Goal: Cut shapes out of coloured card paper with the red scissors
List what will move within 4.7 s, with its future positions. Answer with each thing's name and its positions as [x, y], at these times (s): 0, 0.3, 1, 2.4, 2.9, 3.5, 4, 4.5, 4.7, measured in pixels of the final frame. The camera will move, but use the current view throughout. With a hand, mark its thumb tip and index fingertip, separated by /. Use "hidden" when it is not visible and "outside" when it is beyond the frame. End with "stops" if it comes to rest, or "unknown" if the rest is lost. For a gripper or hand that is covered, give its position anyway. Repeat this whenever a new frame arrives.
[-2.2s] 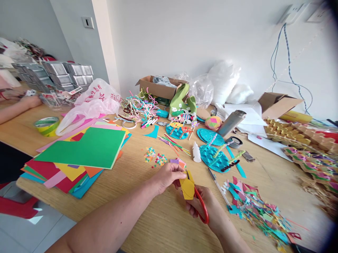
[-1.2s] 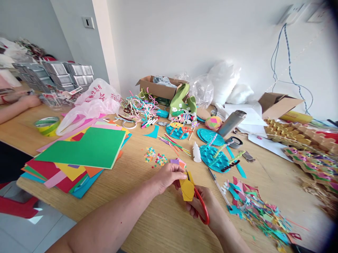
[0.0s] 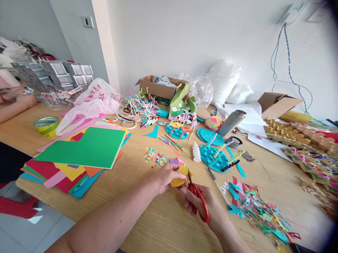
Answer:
small yellow card piece: [181, 178] [181, 178] [180, 174] [180, 175] [181, 173] [181, 169] stops
left hand: [188, 177]/[187, 177] [187, 178]/[187, 177] [188, 175]/[185, 176] [187, 178]/[186, 179] [186, 170]/[186, 175] [187, 174]/[186, 175] [188, 175]/[186, 177] [188, 175]/[187, 169] [188, 175]/[186, 172]
right hand: [180, 186]/[187, 199] [180, 187]/[186, 199] [182, 185]/[186, 204] [186, 183]/[185, 201] [188, 180]/[187, 200] [187, 182]/[186, 201] stops

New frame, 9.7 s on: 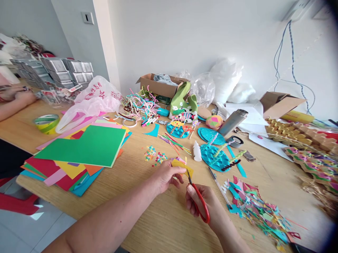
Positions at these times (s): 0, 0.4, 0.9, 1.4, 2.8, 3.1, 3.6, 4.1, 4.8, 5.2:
small yellow card piece: [183, 168] [183, 170] [186, 173] [184, 180] stops
left hand: [188, 170]/[187, 167] [186, 168]/[184, 163] [187, 171]/[183, 167] [188, 175]/[185, 174] stops

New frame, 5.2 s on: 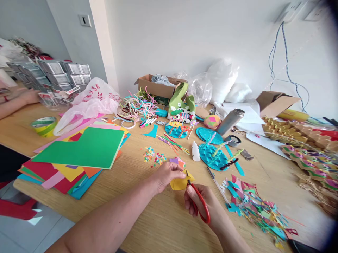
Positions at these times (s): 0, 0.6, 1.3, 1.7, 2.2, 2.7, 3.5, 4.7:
small yellow card piece: [182, 181] [182, 181] [182, 182] [182, 182] [185, 178] [182, 169] [180, 166] [179, 162]
left hand: [187, 176]/[183, 176] [187, 176]/[183, 176] [187, 176]/[184, 176] [188, 176]/[184, 176] [190, 181]/[188, 180] [185, 174]/[183, 172] [184, 171]/[184, 168] [183, 168]/[181, 166]

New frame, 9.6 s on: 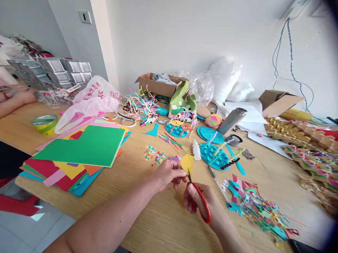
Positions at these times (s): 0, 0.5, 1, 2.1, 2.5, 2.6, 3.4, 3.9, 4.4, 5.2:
left hand: [188, 173]/[185, 176] [188, 174]/[185, 176] [188, 173]/[185, 175] [188, 172]/[184, 174] [187, 173]/[183, 175] [187, 173]/[183, 175] [188, 174]/[185, 176] [188, 174]/[185, 176] [188, 172]/[185, 175] [186, 168]/[183, 167]

